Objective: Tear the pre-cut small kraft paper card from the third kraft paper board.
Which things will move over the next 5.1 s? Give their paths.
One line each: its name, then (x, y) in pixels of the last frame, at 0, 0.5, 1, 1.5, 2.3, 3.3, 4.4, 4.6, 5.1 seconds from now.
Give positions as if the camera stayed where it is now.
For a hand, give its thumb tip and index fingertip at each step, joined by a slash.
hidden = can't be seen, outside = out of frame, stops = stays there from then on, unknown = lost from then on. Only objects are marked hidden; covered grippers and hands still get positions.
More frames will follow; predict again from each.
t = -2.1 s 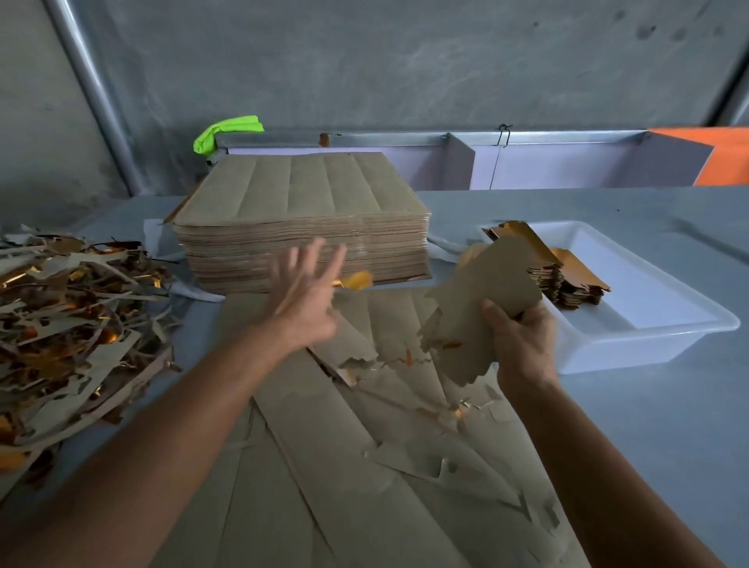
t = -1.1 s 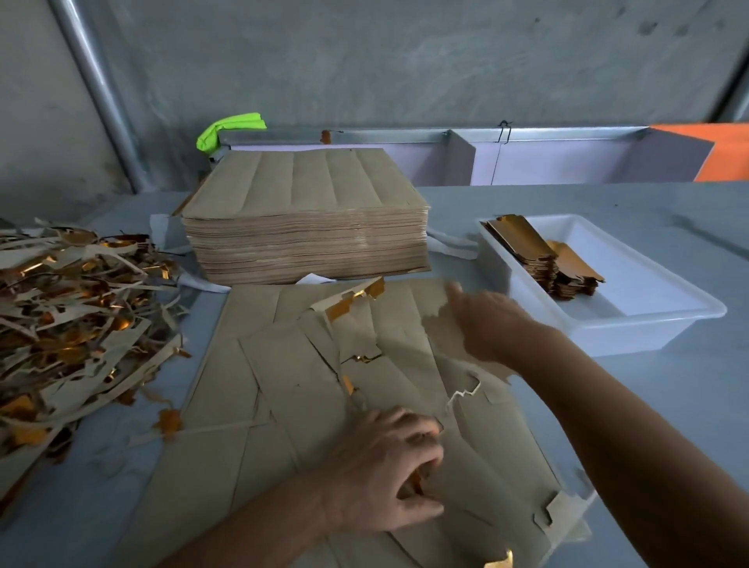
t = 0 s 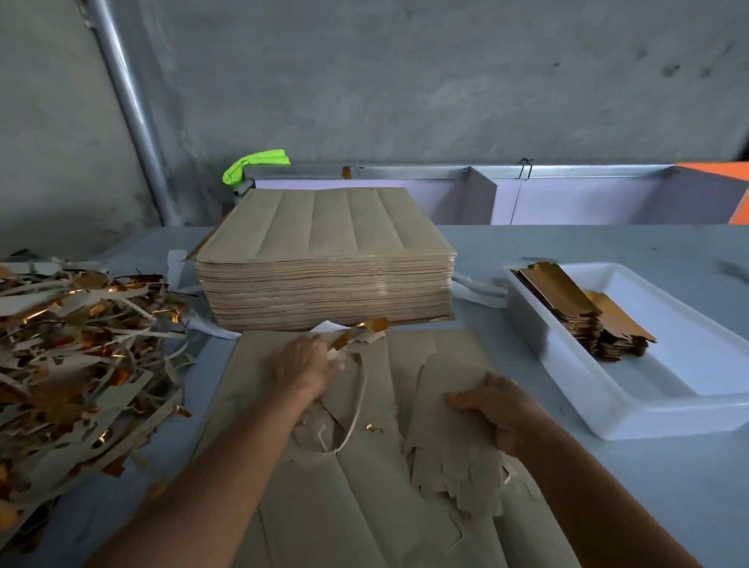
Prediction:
bunch of small kraft cards with gold backs: (454, 431) (467, 384) (431, 399) (491, 388) (486, 446) (466, 391) (499, 443) (508, 445) (468, 519)
torn pre-cut kraft board with gold backing: (351, 451) (349, 446) (350, 446) (342, 460) (376, 506) (365, 508) (347, 542) (341, 529) (342, 527)
left hand: (342, 357)/(321, 343) (338, 319)/(350, 312) (356, 317)/(360, 332) (301, 311)/(301, 308) (391, 496)/(376, 470) (379, 472)/(382, 464) (363, 532)/(356, 502) (355, 484)/(360, 461) (383, 402)/(384, 429)
right hand: (442, 401)/(448, 388) (449, 340)/(439, 347) (413, 346)/(410, 356) (494, 341)/(502, 340) (489, 400)/(476, 379) (479, 355)/(474, 360) (506, 402)/(504, 377) (519, 403)/(510, 406) (392, 430)/(400, 443)

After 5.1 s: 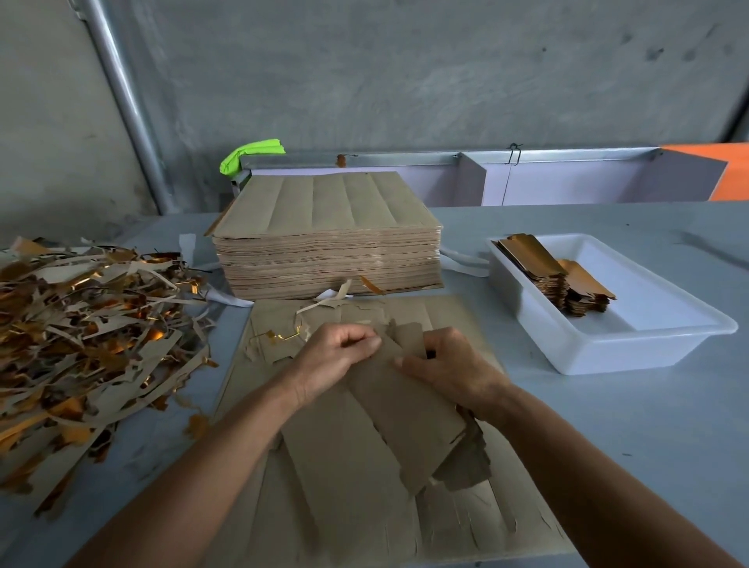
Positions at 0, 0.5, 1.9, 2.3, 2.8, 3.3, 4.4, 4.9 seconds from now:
bunch of small kraft cards with gold backs: (447, 416) (437, 390) (517, 338) (489, 338) (502, 353) (486, 359) (456, 382) (436, 402)
torn pre-cut kraft board with gold backing: (351, 422) (348, 417) (300, 366) (308, 393) (308, 393) (294, 389) (312, 390) (294, 374)
left hand: (380, 338)/(382, 358) (364, 329)/(366, 345) (332, 398)/(345, 413) (463, 396)/(442, 385) (388, 416)/(383, 435) (333, 380)/(350, 379) (445, 496)/(404, 392) (272, 351)/(284, 350)
right hand: (388, 355)/(395, 366) (413, 336)/(410, 361) (544, 309)/(549, 318) (512, 313)/(515, 319) (526, 317)/(529, 321) (499, 324)/(507, 320) (436, 394)/(457, 362) (424, 402)/(453, 314)

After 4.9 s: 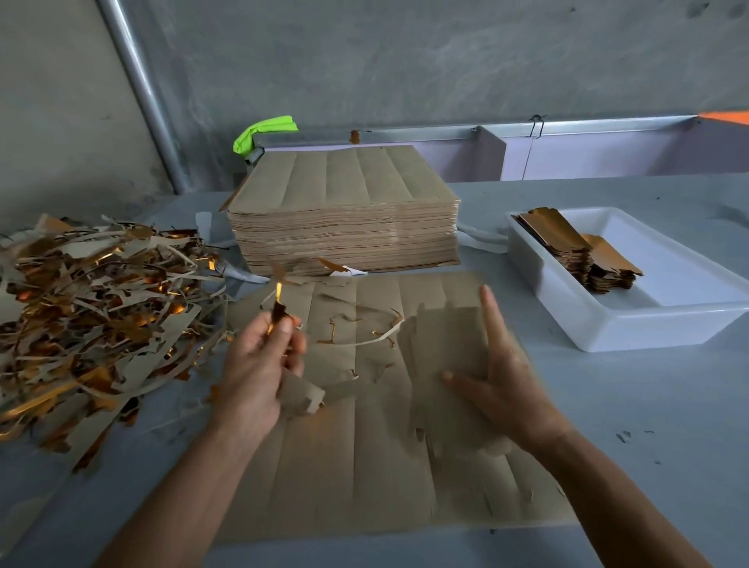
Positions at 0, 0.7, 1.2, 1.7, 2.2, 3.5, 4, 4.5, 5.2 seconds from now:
bunch of small kraft cards with gold backs: (452, 375) (383, 423) (394, 393) (419, 402) (468, 404) (493, 420) (459, 422) (468, 435) (481, 405)
torn pre-cut kraft board with gold backing: (310, 345) (287, 335) (310, 320) (335, 311) (357, 338) (363, 341) (367, 343) (364, 348) (374, 341)
left hand: (288, 323)/(300, 322) (337, 327)/(345, 329) (330, 323)/(325, 350) (344, 306)/(339, 314) (361, 329)/(358, 332) (344, 324)/(341, 343) (373, 369)/(361, 362) (329, 329)/(335, 349) (364, 340)/(325, 315)
right hand: (439, 375)/(471, 287) (354, 349)/(354, 387) (388, 370)/(389, 375) (417, 371)/(430, 386) (463, 372)/(447, 377) (462, 391)/(471, 399) (434, 395)/(441, 407) (459, 394)/(453, 380) (483, 369)/(474, 332)

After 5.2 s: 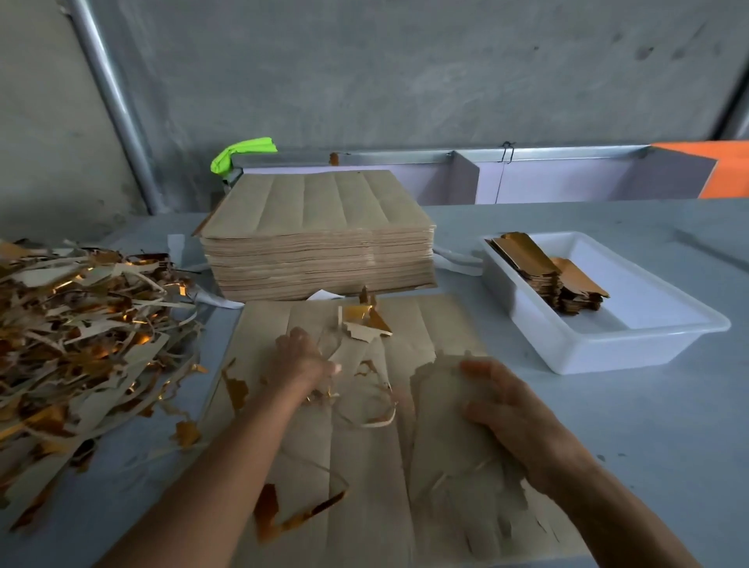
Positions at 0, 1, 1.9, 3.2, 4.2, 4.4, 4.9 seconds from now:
bunch of small kraft cards with gold backs: (459, 436) (455, 369) (443, 384) (460, 360) (424, 363) (415, 378) (406, 394)
torn pre-cut kraft board with gold backing: (351, 369) (338, 337) (347, 352) (271, 416) (137, 404) (148, 411) (159, 417)
left hand: (341, 367)/(301, 342) (327, 316)/(335, 316) (353, 349)/(360, 350) (315, 398)/(307, 376) (80, 305)/(92, 272) (135, 329)/(145, 304) (165, 367)/(169, 330)
right hand: (460, 398)/(450, 360) (454, 339)/(441, 333) (414, 345)/(411, 352) (459, 346)/(461, 355) (429, 345)/(425, 333) (417, 359)/(421, 334) (402, 380)/(432, 327)

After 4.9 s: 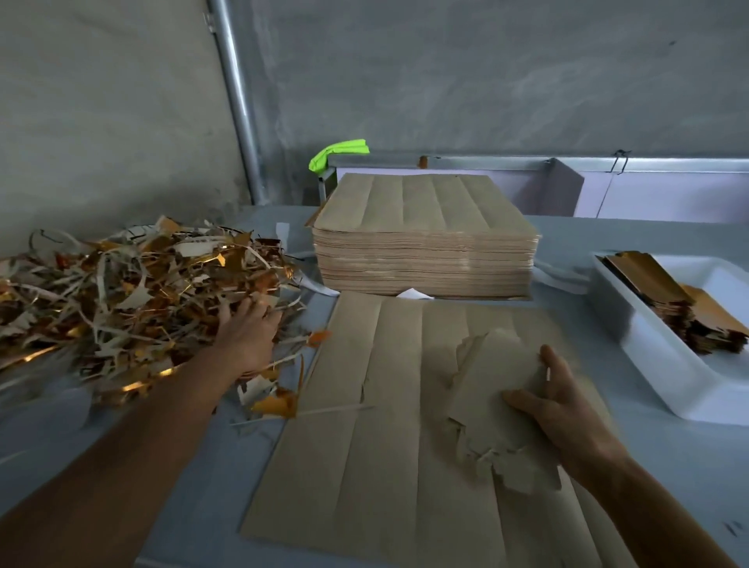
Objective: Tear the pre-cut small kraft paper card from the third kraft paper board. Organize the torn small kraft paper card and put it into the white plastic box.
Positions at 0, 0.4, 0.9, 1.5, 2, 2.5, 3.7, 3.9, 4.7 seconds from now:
bunch of small kraft cards with gold backs: (501, 404) (497, 394) (499, 374) (531, 355) (549, 361) (534, 373) (502, 373) (497, 378) (470, 366)
left hand: (277, 338)/(281, 307) (353, 370)/(357, 342) (474, 365)/(471, 372) (475, 378)/(443, 360) (537, 446)/(551, 420) (540, 464)/(520, 465) (475, 341)/(442, 317) (498, 387)/(491, 367) (459, 379)/(453, 357)
right hand: (501, 389)/(536, 341) (494, 389)/(522, 333) (499, 390)/(511, 342) (527, 366)/(529, 344) (538, 364)/(521, 360) (532, 377)/(507, 373) (512, 390)/(504, 356) (496, 395)/(500, 362) (498, 397)/(505, 376)

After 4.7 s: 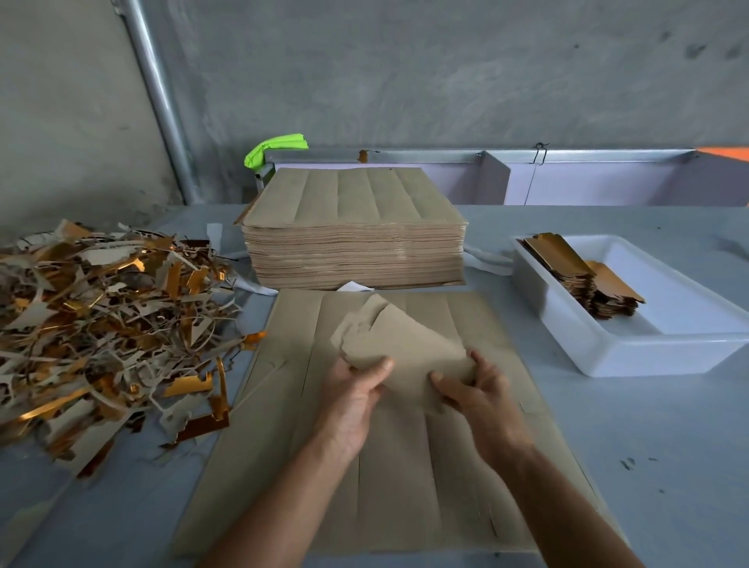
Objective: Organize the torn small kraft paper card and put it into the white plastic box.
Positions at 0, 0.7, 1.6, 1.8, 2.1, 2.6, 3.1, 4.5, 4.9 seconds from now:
bunch of small kraft cards with gold backs: (404, 351) (412, 383) (412, 394) (425, 355) (415, 359) (420, 360) (416, 354) (472, 337) (526, 301)
left hand: (394, 365)/(387, 344) (388, 386)/(376, 354) (385, 347)/(366, 375) (367, 333)/(350, 336) (406, 375)/(406, 358) (400, 373)/(401, 371) (392, 366)/(397, 370) (446, 319)/(463, 322) (507, 280)/(523, 279)
right hand: (430, 377)/(436, 357) (445, 394)/(451, 355) (417, 389)/(424, 369) (439, 365)/(449, 362) (425, 391)/(437, 384) (430, 382)/(430, 361) (428, 374)/(425, 356) (516, 331)/(512, 319) (563, 312)/(560, 293)

